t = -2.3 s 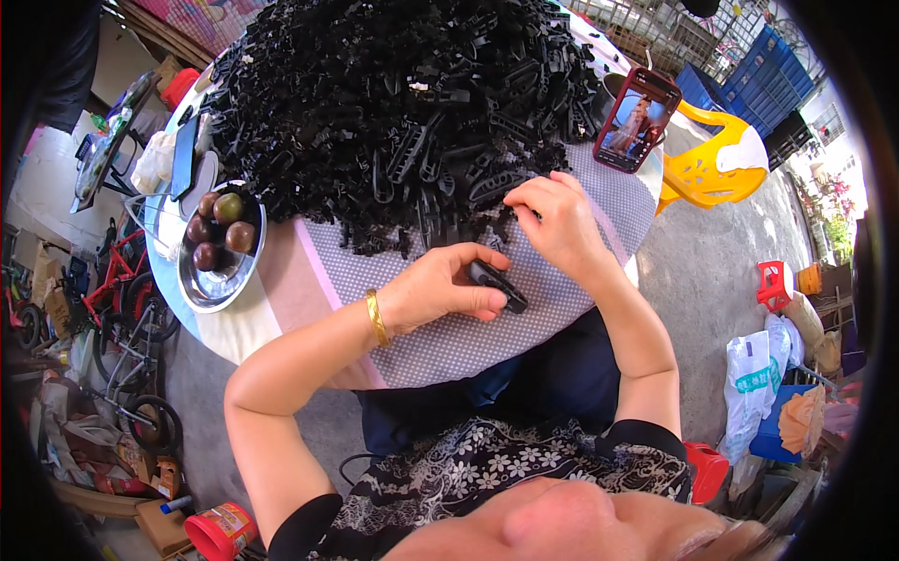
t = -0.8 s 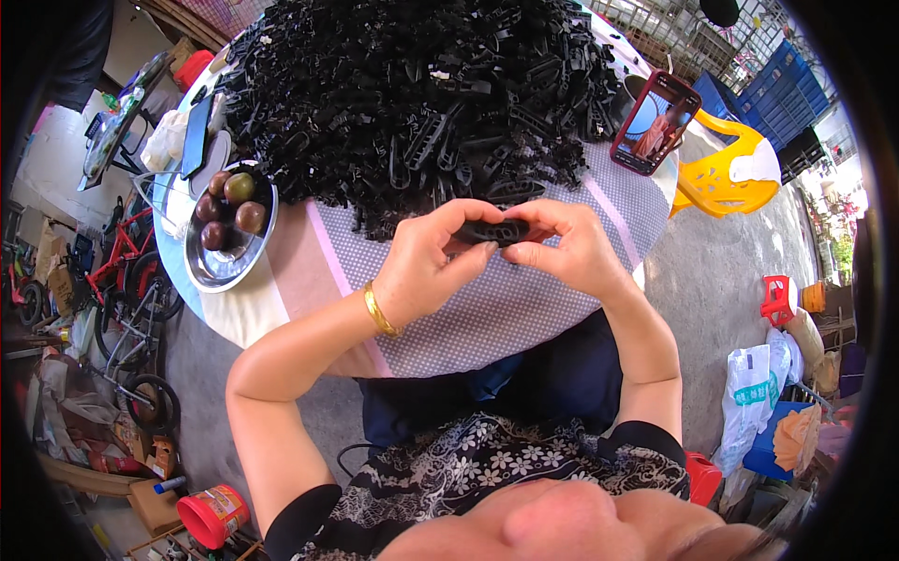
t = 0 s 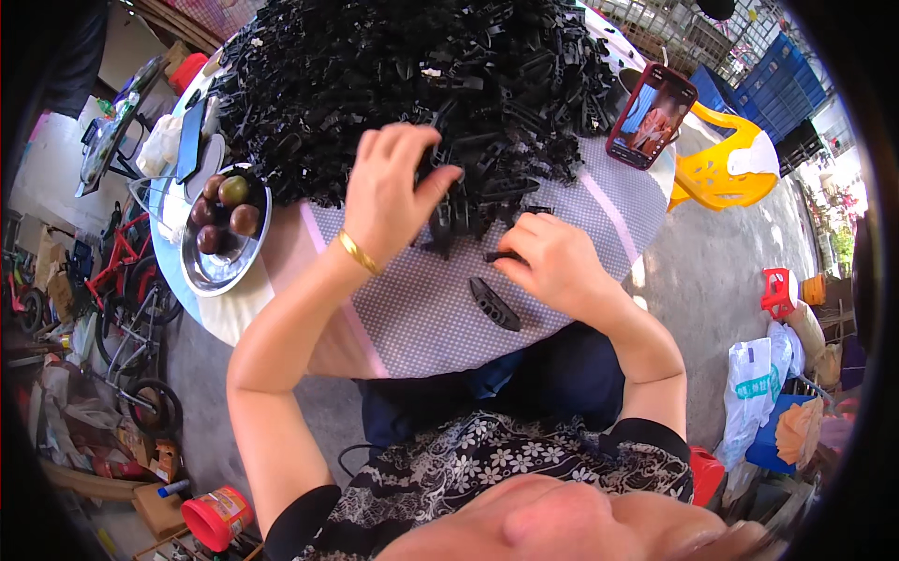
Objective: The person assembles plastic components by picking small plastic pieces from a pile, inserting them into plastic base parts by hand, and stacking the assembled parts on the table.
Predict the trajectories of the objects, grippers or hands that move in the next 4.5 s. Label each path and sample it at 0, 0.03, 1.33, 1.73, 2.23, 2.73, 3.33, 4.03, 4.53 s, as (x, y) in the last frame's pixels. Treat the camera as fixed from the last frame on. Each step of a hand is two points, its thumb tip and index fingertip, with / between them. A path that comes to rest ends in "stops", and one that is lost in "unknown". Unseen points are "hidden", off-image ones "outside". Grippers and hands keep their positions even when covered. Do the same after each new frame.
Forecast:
black oval plastic base: (430, 140) (429, 138) (481, 216) (476, 212) (483, 230) (492, 286) stops
black oval plastic base: hidden hidden hidden hidden hidden (407, 158) (416, 157) (476, 213) (474, 212)
small black plastic insert: (499, 257) (498, 256) (499, 214) (499, 217) hidden hidden hidden hidden hidden
left hand: (459, 188)/(453, 166) (444, 167)/(436, 142) (490, 232)/(492, 198) (483, 222)/(483, 195) (482, 245)/(485, 207) (428, 170)/(412, 145) (398, 144)/(430, 144) (482, 225)/(489, 192) (482, 226)/(482, 194)
right hand: (503, 267)/(513, 251) (503, 267)/(513, 253) (515, 225)/(518, 220) (514, 238)/(510, 226) (500, 252)/(496, 222) (508, 268)/(510, 247) (511, 209)/(513, 197) (513, 221)/(512, 214) (504, 234)/(501, 207)

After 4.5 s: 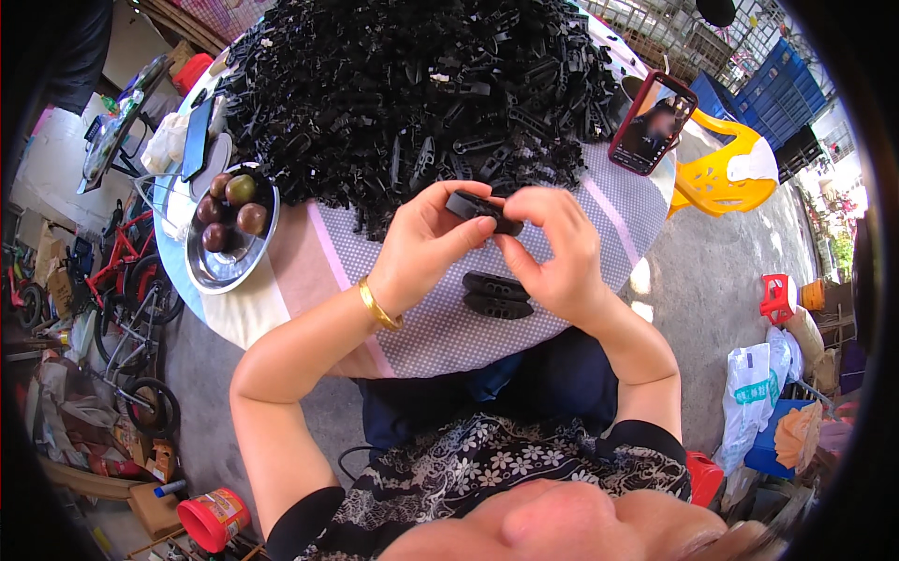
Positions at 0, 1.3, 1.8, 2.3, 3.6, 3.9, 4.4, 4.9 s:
black oval plastic base: (483, 212) (510, 285) stops
black oval plastic base: hidden hidden (445, 133) (481, 207) (482, 290) (471, 297) stops
black oval plastic base: hidden hidden hidden (408, 169) (408, 169) (404, 164) (407, 146) (482, 215)
small black plastic insert: hidden (533, 223) (519, 206) (499, 207) hidden hidden hidden hidden
small black plastic insert: hidden hidden hidden hidden hidden (507, 232) (517, 218) (523, 213)
left hand: (488, 228)/(488, 197) (421, 171)/(409, 155) (432, 163)/(425, 156) (488, 225)/(483, 181) (500, 302)/(509, 267) (427, 176)/(399, 150) (394, 144)/(410, 130) (475, 216)/(484, 187)
right hand: (509, 236)/(507, 209) (535, 228)/(543, 220) (528, 215)/(530, 204) (510, 218)/(515, 212) (505, 237)/(499, 214) (505, 243)/(509, 227) (518, 229)/(518, 209) (517, 232)/(529, 212)

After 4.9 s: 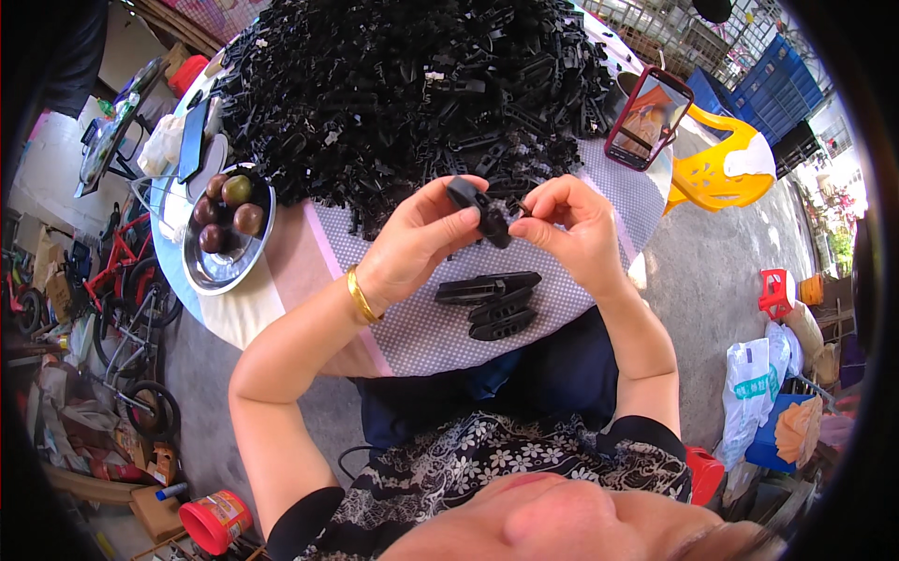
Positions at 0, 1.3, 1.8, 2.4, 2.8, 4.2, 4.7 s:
black oval plastic base: (479, 212) (471, 248) (488, 239) (493, 272) stops
black oval plastic base: hidden hidden hidden hidden (426, 165) (484, 225) (496, 280)
left hand: (472, 213)/(480, 184) (477, 213)/(495, 228) (478, 257)/(492, 218) (447, 209)/(413, 196) (427, 185)/(415, 169) (484, 241)/(486, 205) (504, 286)/(507, 270)
right hand: (514, 228)/(526, 208) (516, 249)/(503, 236) (503, 250)/(501, 215) (520, 226)/(524, 210) (534, 213)/(531, 196) (501, 251)/(498, 223) (529, 190)/(532, 165)

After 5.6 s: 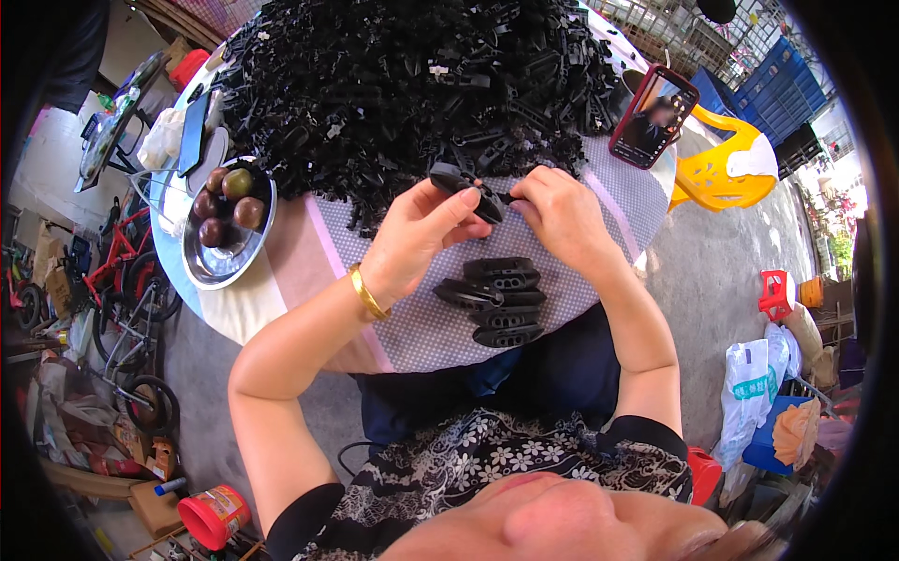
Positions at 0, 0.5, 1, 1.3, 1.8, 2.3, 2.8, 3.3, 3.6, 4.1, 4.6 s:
black oval plastic base: (466, 194) (489, 219) (481, 214) (482, 206) (481, 236) (489, 232) (505, 250) (496, 263) stops
black oval plastic base: hidden hidden hidden hidden hidden hidden (458, 174) (461, 162) (447, 157) (483, 212) (483, 217)
small black plastic insert: hidden hidden hidden hidden hidden hidden hidden (494, 216) (508, 205) (498, 209) hidden
left hand: (465, 196)/(477, 189) (495, 233)/(494, 201) (491, 229)/(489, 201) (483, 212)/(496, 186) (476, 203)/(501, 212) (485, 254)/(495, 211) (440, 190)/(463, 161) (446, 176)/(469, 147) (434, 164)/(433, 133) (476, 222)/(478, 196) (478, 229)/(473, 192)
right hand: (519, 208)/(522, 192) (519, 223)/(524, 206) (514, 222)/(516, 214) (527, 218)/(526, 208) (524, 235)/(517, 224) (507, 244)/(507, 211) (521, 256)/(513, 234) (490, 231)/(499, 210) (510, 220)/(525, 208) (516, 220)/(515, 209) (504, 241)/(496, 209)

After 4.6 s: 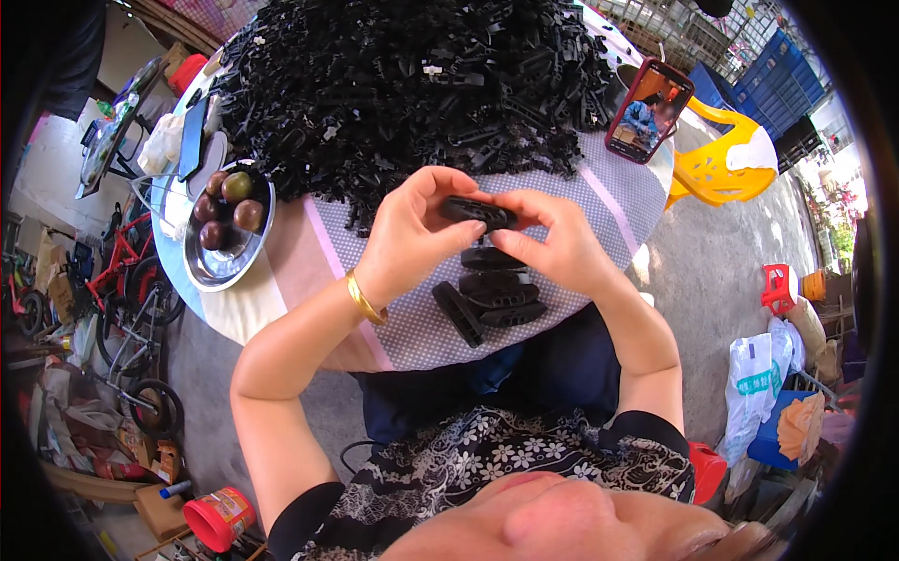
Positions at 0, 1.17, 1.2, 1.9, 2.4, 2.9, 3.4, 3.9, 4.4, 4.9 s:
black oval plastic base: (478, 213) (519, 266) stops
black oval plastic base: hidden (458, 189) (459, 192) (484, 217) (478, 210) (473, 239) (483, 226) (494, 223) (500, 238) (500, 238)
small black plastic insert: hidden (478, 220) (479, 221) (497, 207) (496, 213) hidden hidden hidden hidden hidden
left hand: (474, 226)/(469, 189) (456, 212)/(438, 198) (457, 213)/(442, 199) (481, 230)/(486, 200) (471, 197)/(488, 179) (478, 210)/(491, 223) (474, 246)/(484, 207) (488, 245)/(491, 204) (429, 176)/(427, 139) (435, 172)/(436, 149)
right hand: (501, 237)/(493, 206) (482, 229)/(497, 219) (485, 227)/(499, 217) (511, 215)/(518, 208) (512, 221)/(512, 212) (514, 239)/(506, 228) (509, 234)/(510, 201) (520, 228)/(521, 203) (522, 171)/(518, 153) (535, 163)/(544, 165)

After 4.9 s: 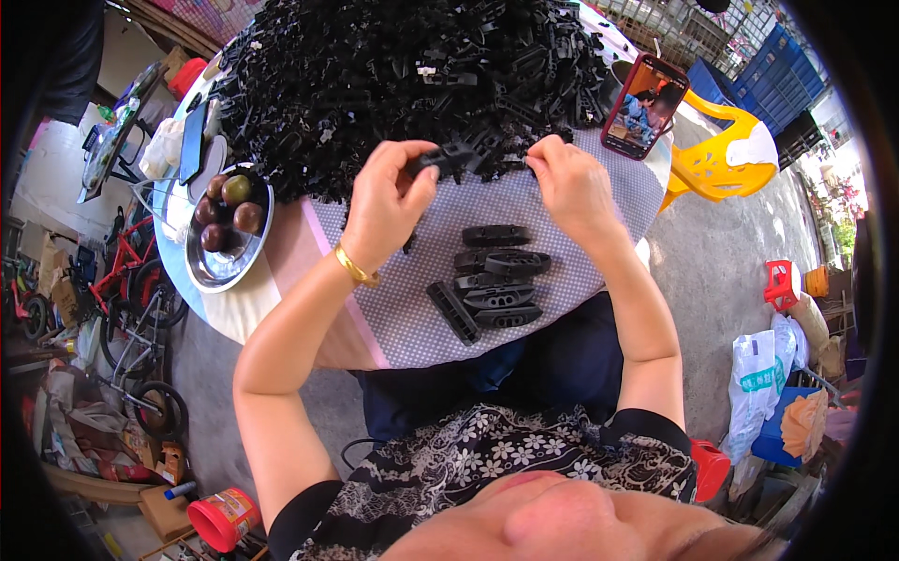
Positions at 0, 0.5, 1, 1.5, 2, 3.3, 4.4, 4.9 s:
black oval plastic base: (441, 160) (487, 206) (474, 201) (464, 239) (477, 224) (497, 278) stops
black oval plastic base: hidden hidden hidden hidden hidden (496, 159) (462, 184) (471, 205)
small black plastic insert: (515, 158) (494, 199) (489, 201) hidden hidden hidden hidden hidden
left hand: (431, 172)/(432, 149) (474, 215)/(482, 191) (467, 198)/(476, 172) (467, 196)/(484, 227) (473, 249)/(482, 209) (407, 503)/(556, 323) (452, 201)/(455, 169) (462, 214)/(467, 189)
right hand: (530, 162)/(540, 163) (512, 204)/(507, 194) (503, 213)/(505, 203) (506, 235)/(491, 230) (499, 237)/(495, 204) (508, 170)/(509, 151) (501, 204)/(486, 171) (506, 194)/(508, 181)

